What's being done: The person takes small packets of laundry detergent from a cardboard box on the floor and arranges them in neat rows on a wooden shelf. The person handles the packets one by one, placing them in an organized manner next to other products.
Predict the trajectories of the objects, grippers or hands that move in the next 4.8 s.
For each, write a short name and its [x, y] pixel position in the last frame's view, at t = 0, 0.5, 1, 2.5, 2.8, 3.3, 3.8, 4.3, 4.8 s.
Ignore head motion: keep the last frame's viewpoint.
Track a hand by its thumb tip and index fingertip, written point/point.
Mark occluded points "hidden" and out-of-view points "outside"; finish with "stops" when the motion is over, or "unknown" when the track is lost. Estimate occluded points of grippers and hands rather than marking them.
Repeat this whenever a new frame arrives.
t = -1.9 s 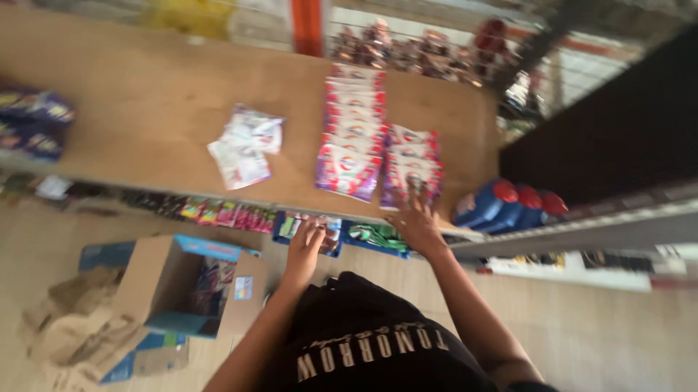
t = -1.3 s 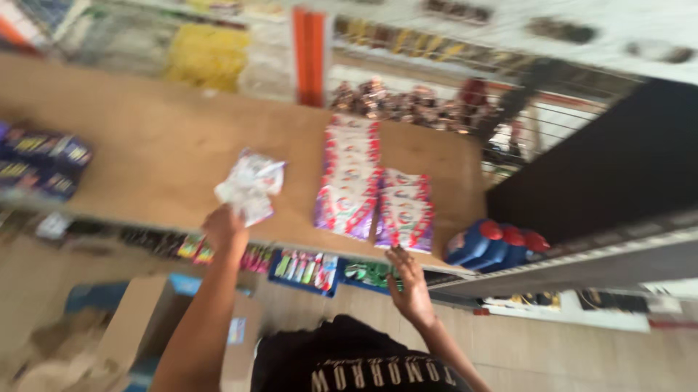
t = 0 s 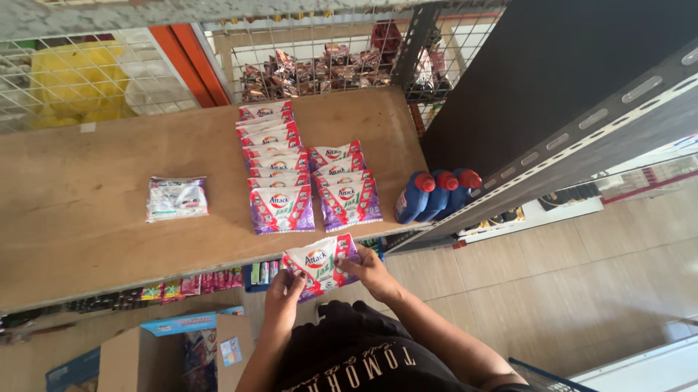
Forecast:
Attack detergent packet: [322, 265] [325, 267] [352, 207] [345, 206] stops
Attack detergent packet: [177, 198] [177, 198] [177, 198] [200, 200] [286, 291] [349, 258] [331, 269] [351, 218] [360, 218]
left hand: [302, 277]/[301, 280] [305, 275]/[306, 266] [302, 284]/[305, 274] [200, 211]/[195, 207] [274, 279]/[271, 262] [299, 281]/[297, 269] [319, 285]/[325, 281] [315, 285]/[321, 280] [310, 287]/[317, 282]
right hand: [339, 263]/[333, 255] [345, 268]/[338, 260] [366, 214]/[386, 191] [339, 264]/[337, 232] [301, 293]/[295, 260] [360, 257]/[357, 253] [350, 267]/[348, 258] [366, 229]/[378, 202] [352, 240]/[353, 215]

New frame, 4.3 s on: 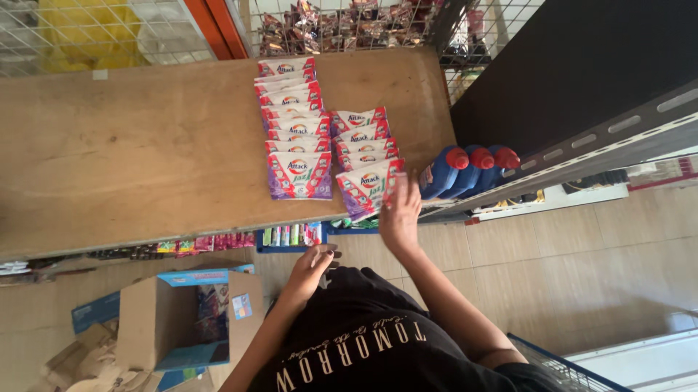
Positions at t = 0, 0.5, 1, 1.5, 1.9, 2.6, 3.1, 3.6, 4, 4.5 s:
Attack detergent packet: [368, 157] [368, 157] [367, 135] [358, 98] [351, 94] hidden hidden hidden hidden hidden
Attack detergent packet: [366, 164] [366, 164] [369, 143] [360, 106] [354, 102] hidden hidden hidden hidden hidden
Attack detergent packet: [371, 188] [380, 189] [374, 168] [364, 128] [359, 123] [365, 116] stops
Attack detergent packet: [359, 119] [359, 119] [359, 101] [351, 67] [343, 65] hidden hidden hidden hidden hidden
left hand: [328, 253]/[334, 248] [323, 254]/[330, 250] [324, 254]/[330, 249] [313, 258]/[319, 253] [309, 260]/[314, 254] [288, 291]/[290, 286] [252, 362]/[255, 358] [259, 373]/[261, 370] [265, 348]/[257, 352] [268, 322]/[257, 320]
right hand: [385, 201]/[401, 174] [369, 212]/[373, 186] [367, 190]/[366, 168] [354, 149]/[354, 127] [350, 149]/[351, 123] [279, 296]/[255, 277] [258, 333]/[234, 324] [246, 357]/[225, 350] [269, 327]/[249, 313] [263, 303]/[240, 298]

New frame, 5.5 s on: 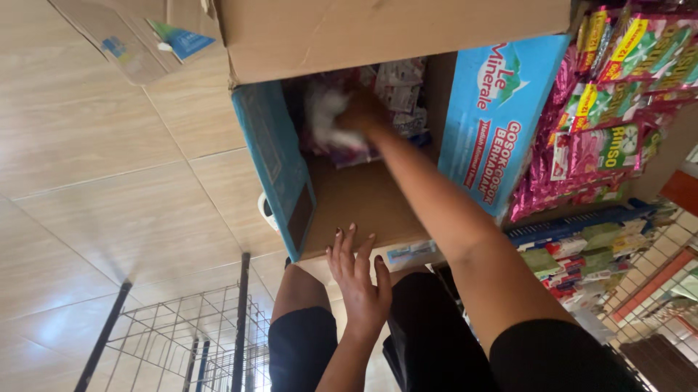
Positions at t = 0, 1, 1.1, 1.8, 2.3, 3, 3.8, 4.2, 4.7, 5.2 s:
Attack detergent packet: [325, 114] [336, 153] [339, 165] outside hidden outside outside outside outside outside
Attack detergent packet: hidden [363, 188] [367, 210] hidden hidden outside outside outside stops
Attack detergent packet: hidden [375, 141] [386, 157] hidden hidden outside outside outside stops
left hand: [378, 261]/[372, 237] [394, 298]/[394, 275] [389, 323]/[387, 300] outside outside outside outside outside outside outside
right hand: [338, 125]/[344, 89] [356, 152]/[371, 129] [367, 177]/[377, 165] unknown

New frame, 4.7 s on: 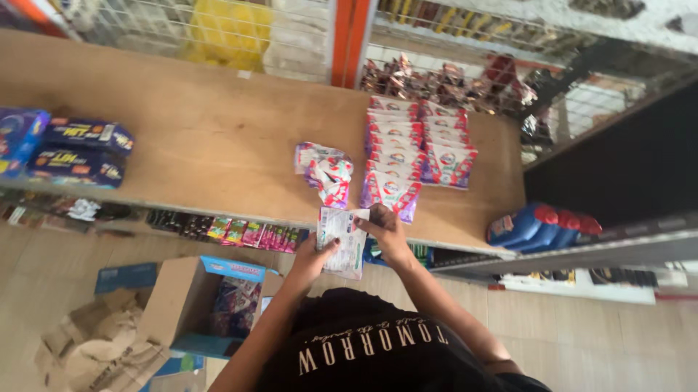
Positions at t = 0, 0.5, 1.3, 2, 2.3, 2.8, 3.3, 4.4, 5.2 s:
Attack detergent packet: [342, 240] [348, 255] [359, 232] [456, 186] [442, 179] stops
Attack detergent packet: [334, 191] [334, 191] [334, 191] [334, 191] [334, 191] [334, 191] [329, 192] [335, 220] [311, 237]
left hand: [337, 240]/[338, 233] [341, 240]/[357, 248] [344, 247]/[349, 237] [340, 247]/[343, 239] [336, 243]/[339, 237] [330, 244]/[334, 237] [319, 248]/[323, 241] [312, 232]/[317, 234] [293, 249]/[298, 239]
right hand: [359, 221]/[363, 219] [375, 252]/[372, 228] [381, 241]/[379, 226] [464, 193]/[466, 188] [443, 193]/[464, 174] [412, 182]/[413, 174] [331, 202]/[338, 185] [339, 245]/[333, 231] [332, 251]/[330, 240]

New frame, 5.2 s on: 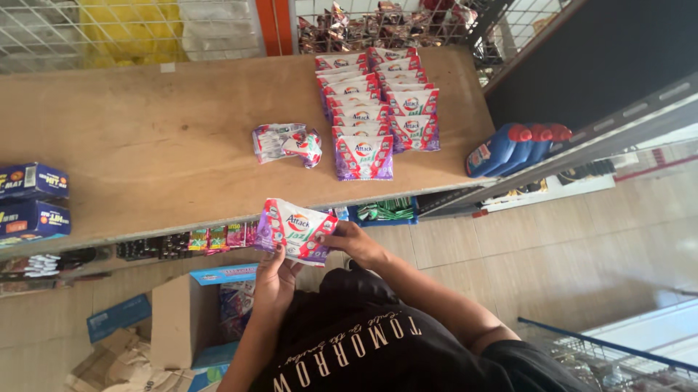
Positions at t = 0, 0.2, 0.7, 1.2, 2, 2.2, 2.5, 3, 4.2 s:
Attack detergent packet: [296, 231] [315, 232] [377, 203] [423, 146] [421, 138] [418, 121] [426, 116] [438, 116] [438, 116]
Attack detergent packet: [304, 146] [304, 146] [304, 146] [304, 146] [304, 146] [304, 146] [304, 146] [303, 140] [365, 207]
left hand: [280, 249]/[282, 237] [284, 250]/[289, 240] [323, 245]/[325, 244] [348, 228]/[353, 224] [363, 237]/[362, 230] [398, 247]/[388, 235] [406, 247]/[399, 233] [383, 243]/[369, 227] [362, 220]/[353, 209]
right hand: [322, 238]/[315, 228] [335, 237]/[330, 230] [400, 201]/[397, 188] [431, 144]/[436, 134] [406, 145]/[405, 118] [408, 124]/[403, 102] [411, 126]/[404, 93] [311, 155]/[304, 123] [387, 206]/[374, 190]

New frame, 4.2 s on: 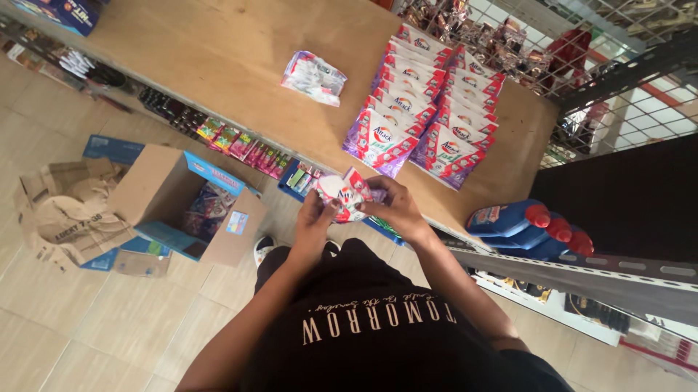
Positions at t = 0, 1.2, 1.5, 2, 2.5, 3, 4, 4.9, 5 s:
Attack detergent packet: [345, 195] [375, 206] [383, 220] [376, 220] [414, 196] [447, 158] [449, 165] stops
Attack detergent packet: [314, 78] [314, 78] [314, 78] [314, 78] [314, 78] [314, 78] [314, 78] [335, 190] [347, 194]
left hand: [335, 204]/[334, 190] [346, 215]/[348, 212] [358, 228]/[359, 216] [349, 223]/[346, 217] [342, 210]/[345, 202] [343, 214]/[347, 205] [337, 216]/[339, 209] [336, 209]/[341, 204] [345, 211]/[349, 207]
right hand: [362, 206]/[363, 185] [394, 204]/[389, 196] [384, 225]/[385, 203] [382, 224]/[380, 211] [428, 191]/[424, 179] [443, 157]/[446, 135] [350, 139]/[344, 122] [368, 199]/[360, 184] [372, 208]/[366, 194]

